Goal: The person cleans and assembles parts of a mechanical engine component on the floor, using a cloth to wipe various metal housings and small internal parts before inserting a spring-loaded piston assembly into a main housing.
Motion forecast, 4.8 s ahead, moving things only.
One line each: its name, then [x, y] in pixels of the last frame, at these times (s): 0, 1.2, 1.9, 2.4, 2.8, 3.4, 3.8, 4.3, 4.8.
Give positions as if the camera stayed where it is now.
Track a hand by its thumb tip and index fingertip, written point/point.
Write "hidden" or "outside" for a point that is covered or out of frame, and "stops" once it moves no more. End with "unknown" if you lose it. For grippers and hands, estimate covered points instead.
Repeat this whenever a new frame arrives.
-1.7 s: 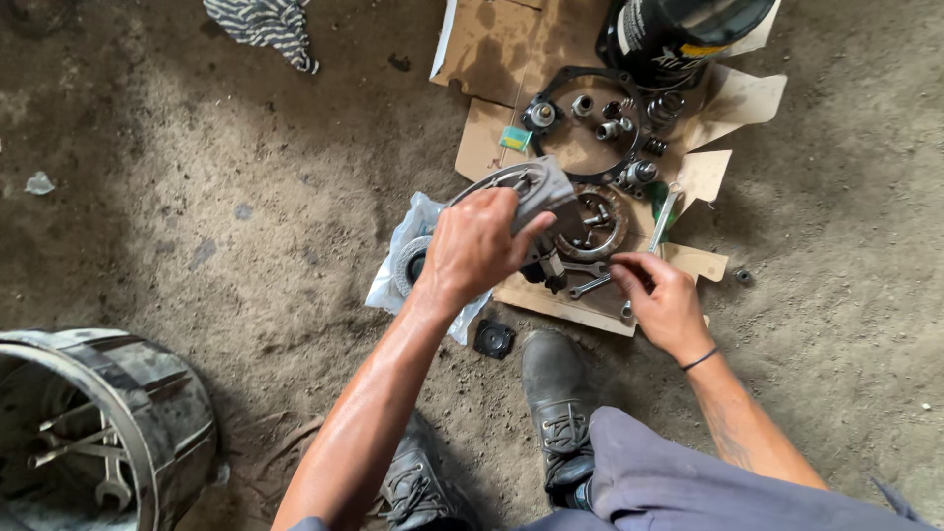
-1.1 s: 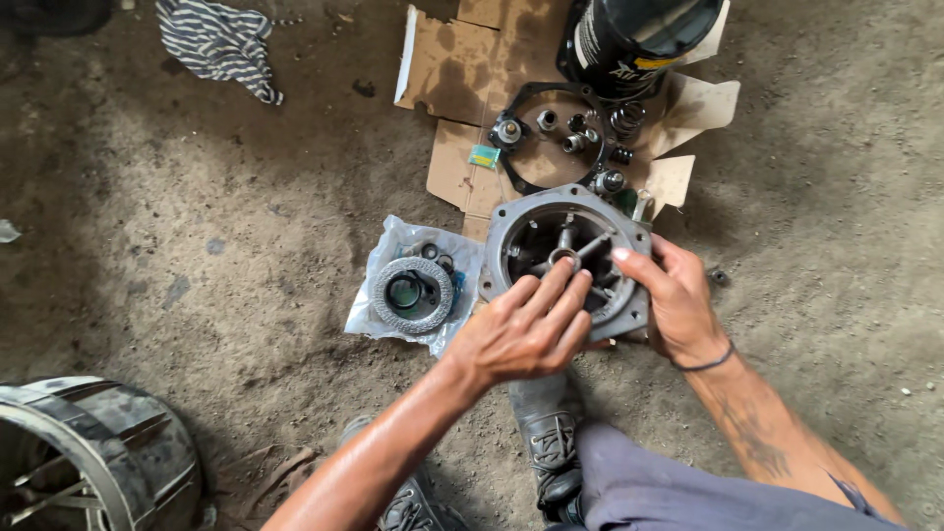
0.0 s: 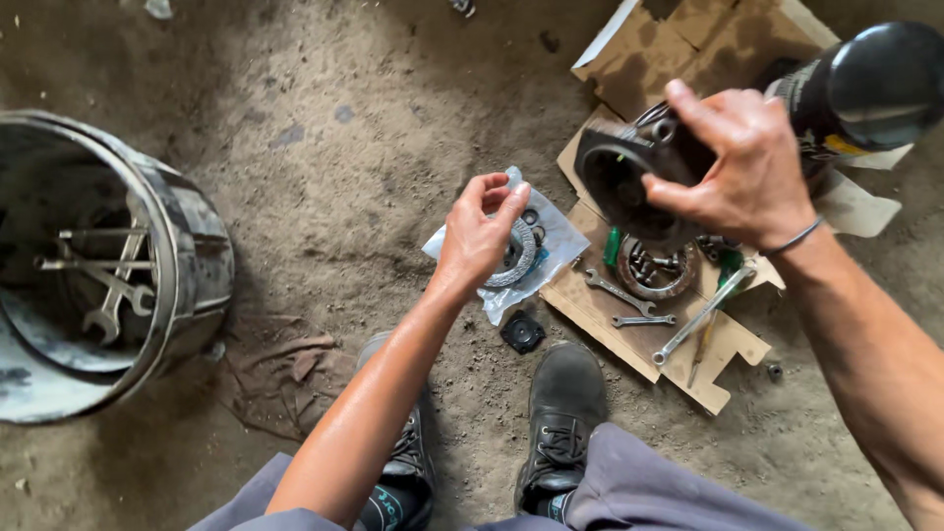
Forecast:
large gray metal housing: [646, 177] [615, 205] [586, 207] [646, 239] [607, 206] [613, 217] [618, 199] [613, 232] [613, 232]
left hand: [524, 187]/[503, 175] [548, 202]/[519, 181] [456, 291]/[434, 254] [647, 319]/[620, 263] [622, 260]/[602, 243] [640, 265]/[613, 245] [641, 258]/[606, 225] [468, 224]/[442, 199] [555, 273]/[541, 244]
right hand: [651, 179]/[676, 93] [729, 243]/[750, 204] [570, 212]/[602, 121] [617, 185]/[649, 188] [568, 131]/[599, 157] [752, 242]/[741, 243] [686, 369]/[684, 355] [724, 385]/[732, 372] outside

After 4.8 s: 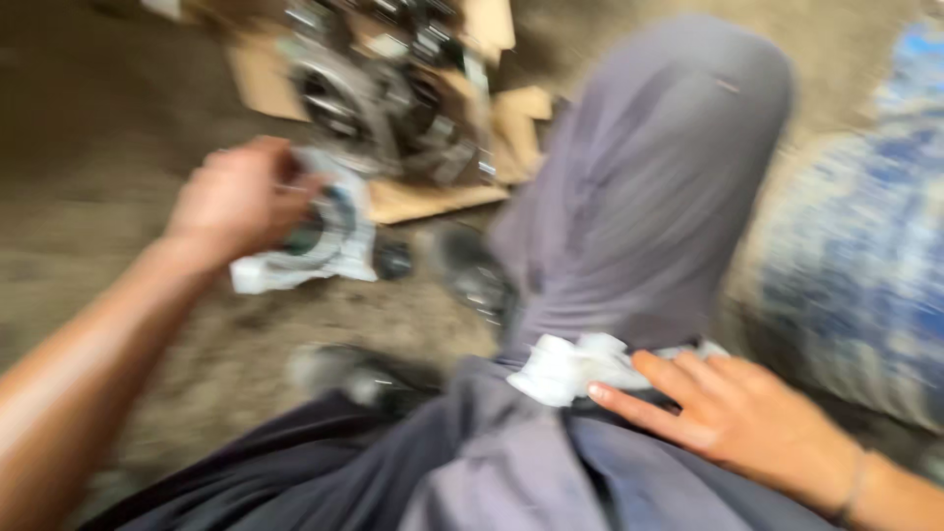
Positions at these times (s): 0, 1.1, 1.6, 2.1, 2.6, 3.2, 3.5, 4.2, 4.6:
large gray metal housing: [358, 103] [352, 71] [359, 75] [359, 75] [359, 73] [344, 64] stops
white cloth: [578, 369] [400, 30] [400, 40] [400, 31] [410, 72] [388, 22] [391, 16] outside [398, 53]
left hand: [325, 178]/[294, 170] [371, 33]/[326, 30] [372, 37]/[331, 37] [369, 37]/[332, 38] [371, 38]/[331, 35] [356, 31]/[321, 34] [364, 32]/[328, 34] [364, 37]/[327, 39] [369, 48]/[331, 46]
right hand: [680, 415]/[612, 384] [434, 56]/[410, 46] [404, 58]/[416, 65] [434, 63]/[401, 46] [413, 67]/[409, 66] [419, 58]/[394, 32] [419, 47]/[394, 31] [423, 60]/[415, 46] [407, 75]/[411, 61]

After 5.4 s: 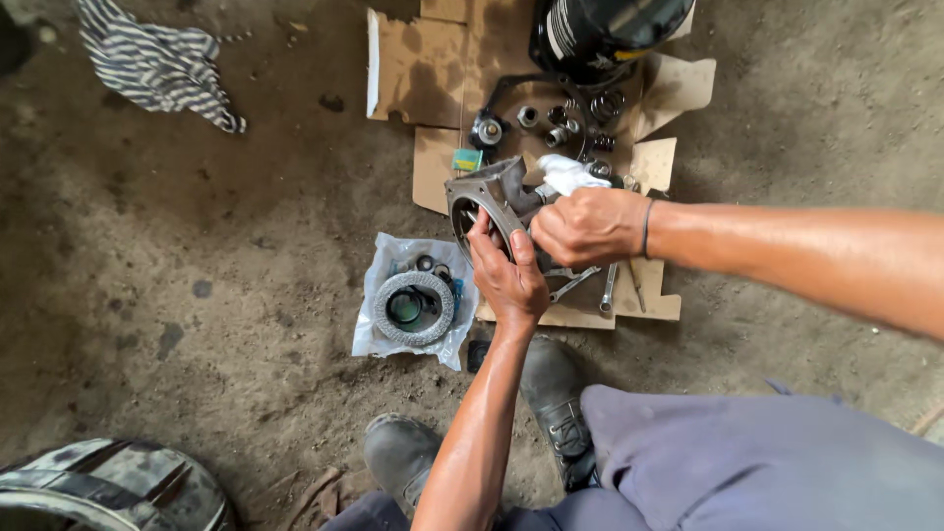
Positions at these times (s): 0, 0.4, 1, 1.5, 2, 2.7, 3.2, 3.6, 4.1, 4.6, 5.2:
white cloth: [568, 180] [555, 282] [779, 274] [618, 302] [634, 297] [619, 232] stops
black square diaphragm with metal disc: [488, 131] [488, 131] [488, 131] [488, 131] [488, 131] [488, 131] [508, 95] [615, 179] [595, 213] [563, 209] [544, 210]
left hand: [519, 231]/[484, 207] [517, 234]/[483, 211] [577, 276]/[562, 235] [615, 293]/[628, 317] [627, 285]/[658, 275] [510, 267]/[496, 247] [465, 299]/[452, 283] [502, 247]/[492, 227] [498, 242]/[485, 226] [497, 246]/[482, 233] [506, 247]/[491, 234]
right hand: [558, 236]/[563, 224] [535, 225]/[537, 239] [891, 245]/[835, 230] [674, 374]/[627, 323] [655, 291]/[644, 262] [540, 134]/[543, 123] [515, 91]/[512, 80] [648, 177]/[620, 163] [627, 194]/[595, 189] [569, 212]/[560, 192] [558, 207]/[553, 198]

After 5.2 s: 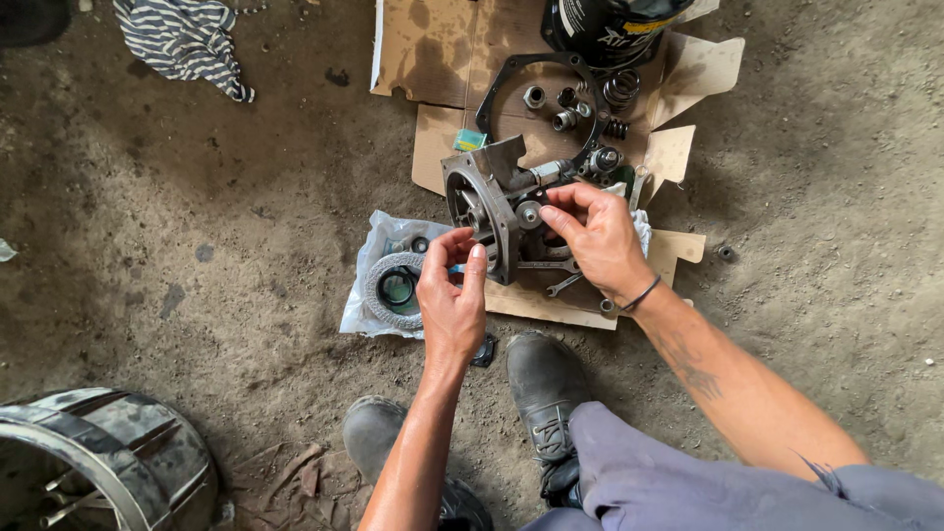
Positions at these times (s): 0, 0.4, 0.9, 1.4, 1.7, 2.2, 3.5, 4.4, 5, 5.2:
small flanged metal valve cover: [605, 159] [605, 159] [605, 159] [605, 159] [605, 159] [605, 159] [652, 149] [840, 201] [723, 270] [631, 295]
left hand: [480, 249]/[469, 234] [489, 250]/[476, 233] [495, 250]/[482, 232] [473, 247]/[464, 233] [466, 254]/[458, 242] [442, 269]/[434, 256] [440, 267]/[433, 253] [415, 254]/[408, 239] [544, 286]/[532, 256] [626, 330]/[601, 257]
right hand: [543, 212]/[539, 202] [541, 213]/[550, 214] [538, 216]/[549, 217] [584, 196]/[582, 196] [631, 105]/[633, 97] [648, 135]/[651, 123] [675, 161]/[667, 132] [870, 218]/[867, 188] [719, 284]/[726, 253] [649, 320]/[644, 275]

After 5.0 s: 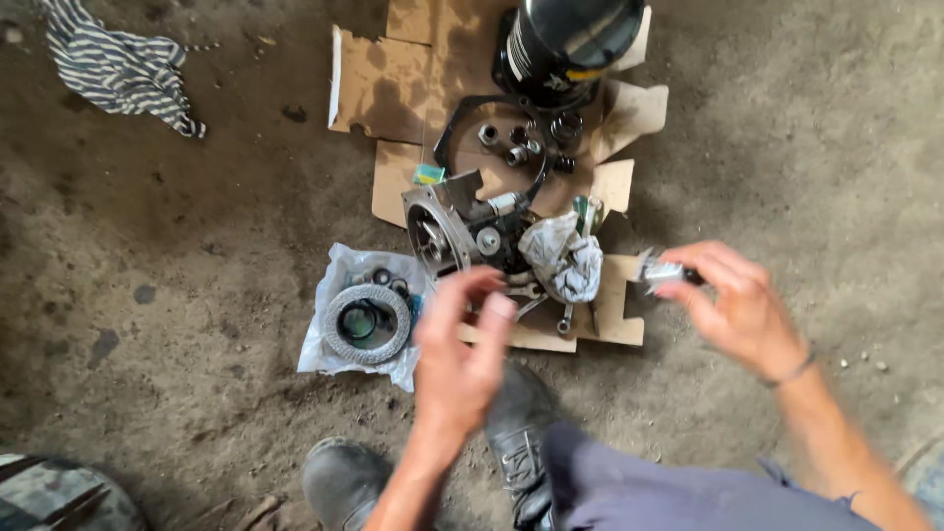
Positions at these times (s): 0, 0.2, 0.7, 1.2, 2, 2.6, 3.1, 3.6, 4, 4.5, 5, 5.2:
white cloth: [562, 257] [562, 257] [549, 239] [542, 328] [659, 292] [600, 353] [526, 257] [554, 354] [530, 313] [570, 293] [594, 294] [597, 286]
small flanged metal valve cover: [664, 273] [585, 302] [519, 293] [537, 299] [572, 311] [568, 343] [516, 303] [479, 256] [502, 258] [509, 280] stops
left hand: [507, 296]/[492, 268] [586, 333]/[557, 266] [505, 302]/[508, 272] [548, 327]/[557, 293] [565, 341]/[548, 272] [564, 375]/[560, 302] [514, 300]/[537, 285] [457, 278]/[491, 253] [474, 280]/[509, 265] [496, 307]/[503, 273] [511, 312]/[510, 265] [520, 306]/[510, 260]
right hand: [662, 285]/[665, 257] [605, 323]/[596, 281] [566, 276]/[558, 257] [569, 316]/[559, 290] [699, 271]/[687, 252] [579, 299]/[560, 321] [576, 281]/[577, 242] [632, 341]/[605, 281] [569, 294]/[553, 265] [609, 294]/[566, 280] [614, 302]/[581, 284] [563, 329]/[547, 312]

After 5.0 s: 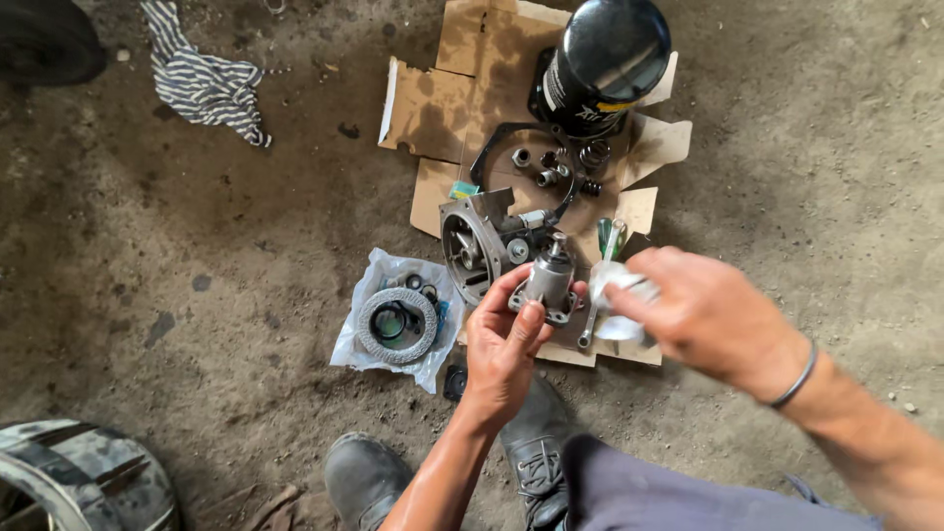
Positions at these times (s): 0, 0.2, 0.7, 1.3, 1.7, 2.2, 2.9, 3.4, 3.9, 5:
white cloth: [619, 299] [623, 288] [602, 314] [572, 336] [574, 281] [573, 304] [559, 311] [537, 309] [542, 319] [603, 283]
small flanged metal valve cover: [547, 283] [547, 284] [563, 294] [519, 280] [539, 291] [506, 296] [530, 276] [505, 297] [506, 304] [499, 291]
left hand: [542, 310]/[542, 271] [550, 307]/[542, 267] [583, 313]/[566, 269] [534, 281]/[520, 260] [545, 291]/[543, 265] [519, 287]/[523, 285] [520, 267]/[529, 267] [485, 294]/[514, 285] [439, 259]/[489, 268] [447, 264]/[495, 262]
right hand: [638, 307]/[608, 288] [590, 326]/[576, 308] [595, 299]/[591, 284] [554, 308]/[556, 298] [569, 245]/[576, 240] [591, 266]/[588, 259] [547, 299]/[560, 293] [535, 284]/[542, 277] [537, 280]/[530, 272] [631, 301]/[644, 264]

